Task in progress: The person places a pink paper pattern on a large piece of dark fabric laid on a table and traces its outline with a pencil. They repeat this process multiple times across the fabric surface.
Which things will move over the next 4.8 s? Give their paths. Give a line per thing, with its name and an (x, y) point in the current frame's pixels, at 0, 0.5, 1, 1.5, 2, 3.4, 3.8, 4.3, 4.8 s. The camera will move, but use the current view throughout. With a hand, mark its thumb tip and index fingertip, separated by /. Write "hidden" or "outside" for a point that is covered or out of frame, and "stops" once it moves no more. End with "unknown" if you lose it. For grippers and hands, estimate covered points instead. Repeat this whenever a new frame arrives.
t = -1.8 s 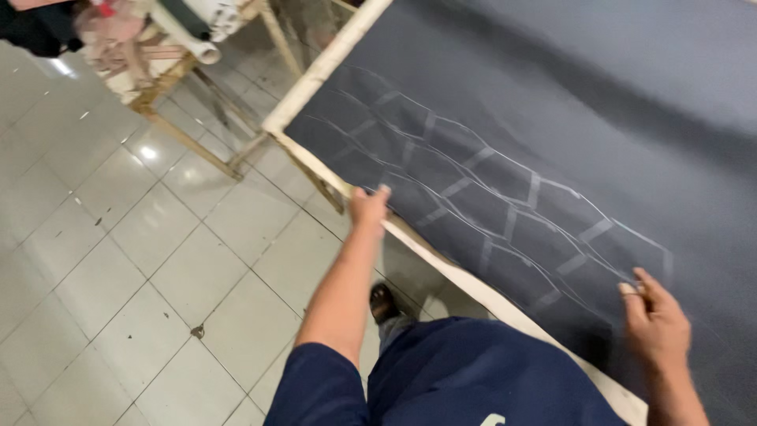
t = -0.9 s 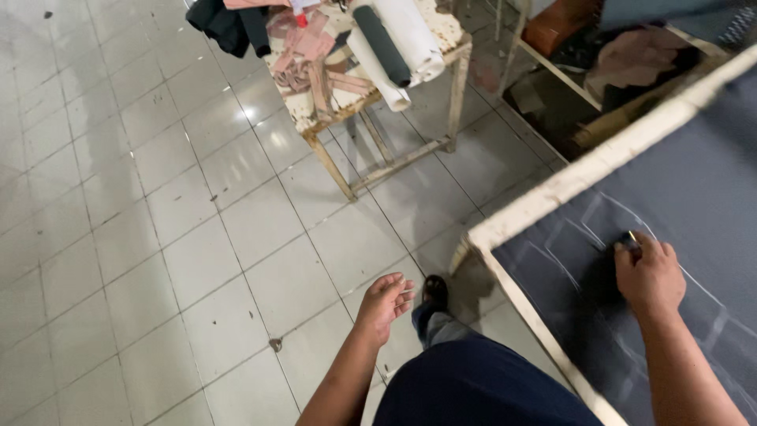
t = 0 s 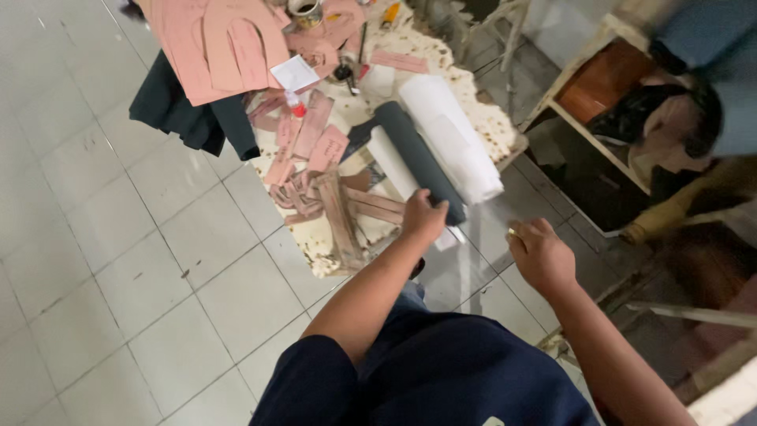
pink paper pattern: (328, 149) (328, 149) (323, 147) (560, 248) outside outside outside outside outside
thin yellowish pencil: (512, 232) hidden hidden hidden hidden hidden outside outside outside
left hand: (447, 200)/(427, 189) (400, 191)/(394, 183) (323, 149)/(313, 149) (516, 244)/(522, 241) outside outside outside outside outside
right hand: (510, 237)/(512, 221) (462, 191)/(492, 155) (468, 189)/(497, 173) (559, 328)/(560, 313) outside outside outside outside outside

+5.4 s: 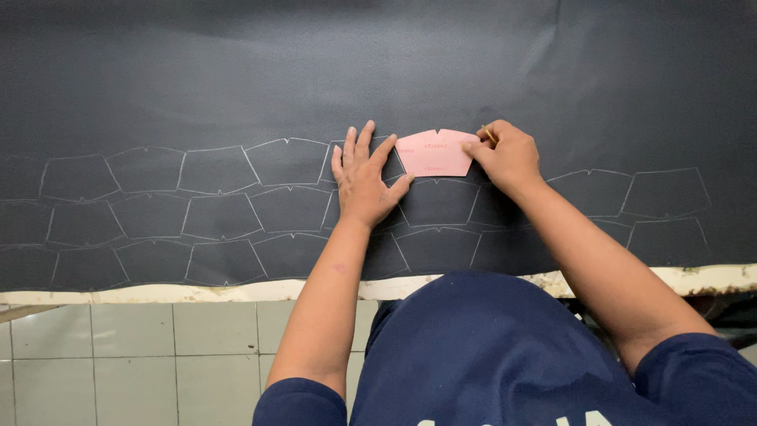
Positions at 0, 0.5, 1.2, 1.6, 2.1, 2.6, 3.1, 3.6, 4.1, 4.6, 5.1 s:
thin yellowish pencil: (488, 135) (497, 146) (497, 148) (496, 149) (489, 149) (487, 150) (486, 149) (487, 152) (487, 151) (476, 126) (410, 154)
left hand: (411, 178)/(394, 138) (412, 180)/(393, 139) (407, 178)/(391, 143) (406, 176)/(392, 143) (409, 177)/(393, 144) (410, 180)/(392, 144) (395, 172)/(379, 138) (407, 173)/(392, 143) (406, 174)/(395, 146) (453, 200)/(457, 173) (451, 203)/(460, 181)
right hand: (468, 144)/(482, 138) (474, 159)/(483, 136) (473, 160)/(481, 137) (473, 160)/(480, 137) (464, 170)/(480, 137) (462, 177)/(479, 137) (462, 175)/(479, 136) (467, 175)/(478, 136) (467, 176)/(478, 136) (466, 137)/(463, 133) (407, 163)/(411, 167)

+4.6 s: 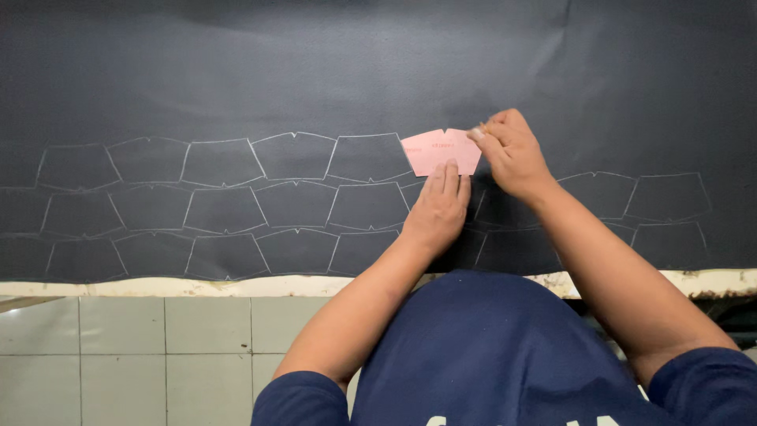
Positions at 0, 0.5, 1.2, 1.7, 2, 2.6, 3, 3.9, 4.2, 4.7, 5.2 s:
pink paper pattern: (442, 153) (447, 148) (431, 158) (438, 153) (442, 153) (444, 152) (445, 151) (448, 152) (448, 150) (445, 153) (531, 152)
thin yellowish pencil: (484, 125) (417, 152) (409, 139) (430, 125) (454, 121) (466, 119) (501, 128) (483, 174) (443, 177) (482, 135) hidden
left hand: (459, 199)/(463, 173) (455, 203)/(464, 181) (457, 199)/(464, 178) (457, 196)/(462, 173) (456, 198)/(463, 168) (454, 196)/(463, 168) (451, 176)/(457, 163) (432, 115)/(444, 134) (429, 117)/(444, 134) (434, 159)/(428, 148) (457, 211)/(450, 201)
right hand: (474, 136)/(471, 132) (414, 161)/(418, 164) (403, 146)/(405, 144) (419, 130)/(423, 127) (445, 124)/(447, 125) (455, 122)/(456, 122) (491, 129)/(492, 128) (472, 179)/(471, 175) (432, 182)/(426, 175) (461, 172)/(486, 138) (565, 170)/(573, 165)

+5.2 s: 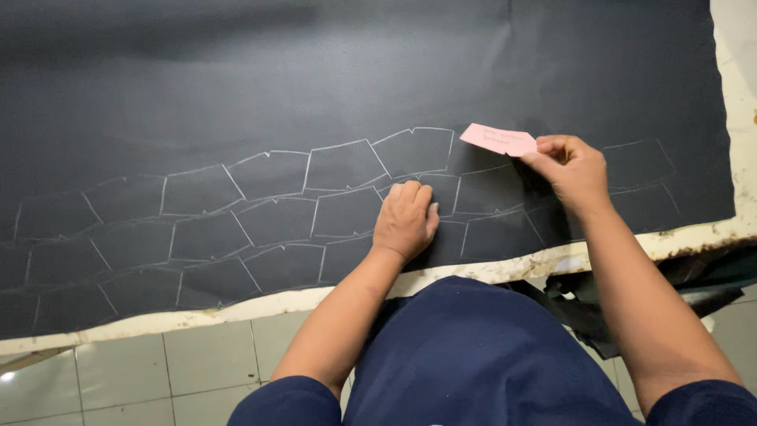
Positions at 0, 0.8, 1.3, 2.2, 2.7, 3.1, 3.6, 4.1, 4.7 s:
pink paper pattern: (499, 141) (486, 143) (482, 141) (483, 144) (482, 145) (481, 143) (481, 144) (472, 147) (461, 153)
thin yellowish pencil: hidden hidden hidden (546, 144) (545, 148) (544, 149) (544, 149) (504, 141) (452, 131)
left hand: (436, 207)/(429, 198) (434, 204)/(422, 190) (448, 169)/(444, 161) (445, 170)/(442, 165) (444, 171)/(442, 166) (444, 171)/(441, 165) (443, 176)/(447, 166) (487, 183)/(485, 162) (487, 185)/(487, 166)
right hand: (533, 153)/(540, 147) (518, 141)/(526, 140) (511, 141)/(516, 132) (521, 152)/(517, 140) (520, 152)/(516, 140) (520, 152)/(516, 140) (519, 152)/(516, 140) (476, 121)/(474, 123) (445, 138)/(448, 134)

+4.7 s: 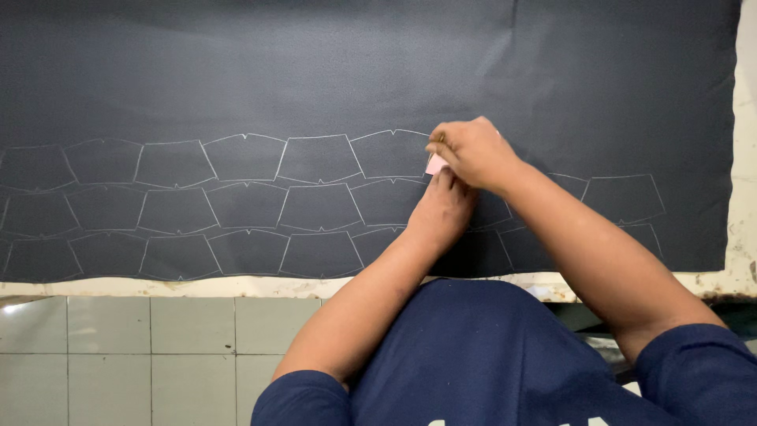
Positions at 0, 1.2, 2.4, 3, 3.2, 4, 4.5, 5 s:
pink paper pattern: (447, 161) (470, 153) (477, 155) (477, 153) (478, 155) (478, 155) (475, 152) (467, 158)
thin yellowish pencil: (436, 137) (502, 121) (514, 171) (481, 171) (490, 181) (482, 180) (501, 165) (518, 151)
left hand: (468, 198)/(472, 178) (463, 191)/(476, 169) (483, 139)/(477, 155) (478, 135)/(464, 152) (477, 133)/(465, 153) (479, 148)/(469, 154) (465, 129)/(465, 152) (450, 182)/(456, 151)
right hand: (427, 144)/(433, 140) (492, 123)/(494, 122) (502, 174)/(503, 171) (477, 175)/(477, 172) (482, 183)/(481, 177) (476, 185)/(476, 182) (452, 179)/(449, 176) (500, 155)/(501, 148)

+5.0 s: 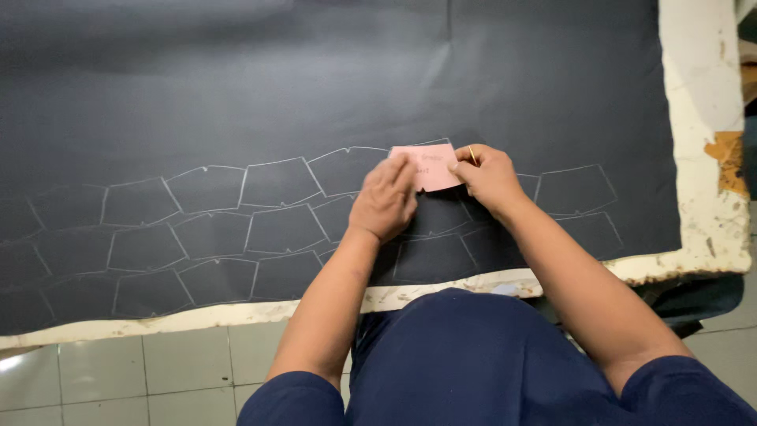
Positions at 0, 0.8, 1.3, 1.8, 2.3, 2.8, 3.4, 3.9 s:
pink paper pattern: (426, 167) (496, 147) (493, 151) (487, 151) stops
thin yellowish pencil: (473, 155) (546, 142) (538, 141) (538, 148) (543, 151) (542, 149) (542, 151) (536, 147)
left hand: (411, 192)/(413, 161) (408, 194)/(401, 159) (458, 164)/(450, 140) (456, 164)/(447, 148) (456, 165)/(447, 150) (455, 165)/(441, 147) (458, 165)/(447, 151) (490, 181)/(491, 172)
right hand: (457, 160)/(458, 154) (525, 154)/(532, 129) (523, 154)/(538, 126) (519, 155)/(529, 133) (519, 156)/(528, 131) (520, 163)/(530, 130) stops

